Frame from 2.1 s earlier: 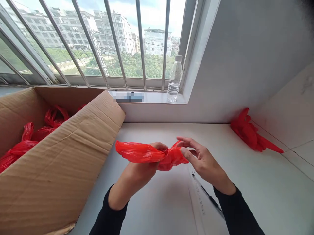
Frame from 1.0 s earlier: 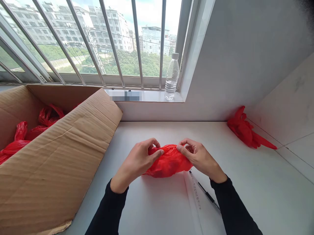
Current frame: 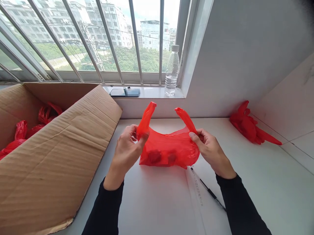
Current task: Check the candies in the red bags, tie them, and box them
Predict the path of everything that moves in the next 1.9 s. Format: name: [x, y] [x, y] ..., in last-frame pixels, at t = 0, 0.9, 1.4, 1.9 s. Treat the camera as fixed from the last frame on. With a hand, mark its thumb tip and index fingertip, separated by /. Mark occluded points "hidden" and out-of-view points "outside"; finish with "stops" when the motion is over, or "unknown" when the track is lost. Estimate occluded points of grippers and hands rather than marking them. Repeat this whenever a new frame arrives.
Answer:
red plastic bag of candies: [168, 149] [158, 154] [159, 157] [161, 158]
left hand: [147, 131]/[145, 134] [152, 145]/[148, 147] [151, 138]/[147, 142] unknown
right hand: [191, 133]/[191, 135] [171, 150]/[168, 136] [174, 150]/[168, 147] [178, 172]/[173, 172]

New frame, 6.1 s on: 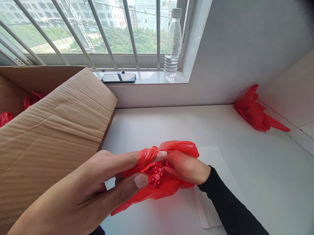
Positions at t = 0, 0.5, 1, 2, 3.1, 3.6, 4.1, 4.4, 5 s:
red plastic bag of candies: [159, 178] [158, 179] [159, 175] [165, 170] [178, 168] [183, 168] [179, 167] [167, 164] [161, 178]
left hand: [142, 177]/[173, 155] [144, 175]/[171, 153] [145, 174]/[176, 153] [147, 175]/[161, 173] [156, 205]/[160, 184] [144, 213]/[162, 181] [142, 183]/[148, 194] [128, 130]/[126, 128] [111, 121]/[116, 128]
right hand: [164, 166]/[159, 168] [168, 167]/[163, 174] [169, 161]/[166, 165] [178, 154]/[170, 150] [196, 153]/[184, 140] [221, 178]/[204, 155] [226, 157]/[222, 135] [213, 139]/[217, 126] [203, 146]/[202, 146]

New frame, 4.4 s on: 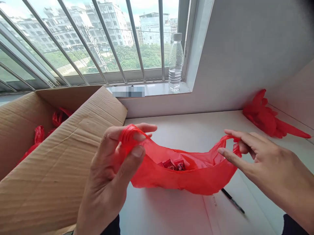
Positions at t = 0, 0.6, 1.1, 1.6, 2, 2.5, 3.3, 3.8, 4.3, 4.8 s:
red plastic bag of candies: [177, 173] [172, 186] [170, 179] [196, 200] [180, 186] [181, 186] [183, 180] [170, 145] [188, 148] [189, 151]
left hand: [144, 142]/[143, 140] [128, 133]/[133, 140] [215, 201]/[214, 172] [214, 193]/[194, 211] [181, 149]/[194, 167] [182, 185]/[196, 190] [176, 154]/[192, 144] [141, 127]/[145, 136] [165, 133]/[169, 138] [173, 140]/[169, 158]
right hand: [221, 148]/[224, 135] [211, 156]/[210, 155] [211, 184]/[201, 180] [199, 181]/[194, 174] [206, 160]/[210, 166] [190, 153]/[177, 149] [187, 143]/[185, 145] [200, 134]/[202, 138] [202, 126]/[202, 130] [199, 129]/[207, 135]

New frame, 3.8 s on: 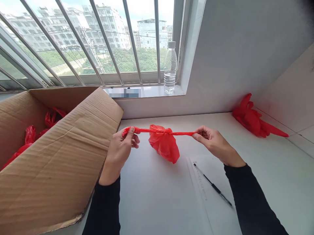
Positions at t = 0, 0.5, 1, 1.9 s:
red plastic bag of candies: [164, 144] [180, 146] [181, 149] [178, 164]
left hand: [137, 127]/[140, 135] [159, 133]/[162, 137] [166, 138]/[161, 154] [184, 161]/[180, 148]
right hand: [192, 133]/[194, 137] [194, 126]/[194, 130] [192, 130]/[199, 135] [178, 143]/[180, 140]

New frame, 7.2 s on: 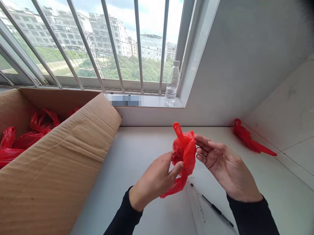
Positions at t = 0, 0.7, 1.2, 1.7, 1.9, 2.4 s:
red plastic bag of candies: [184, 157] [186, 154] [171, 166] [165, 164] [149, 160] [164, 180]
left hand: [182, 162]/[182, 160] [179, 158]/[180, 165] [174, 153]/[172, 163] [168, 147]/[165, 156] [150, 138]/[146, 145] [169, 149]/[166, 158]
right hand: [210, 142]/[197, 136] [211, 139]/[202, 133] [179, 158]/[180, 161] [178, 156]/[180, 158] [190, 146]/[193, 151] [175, 157]/[172, 156]

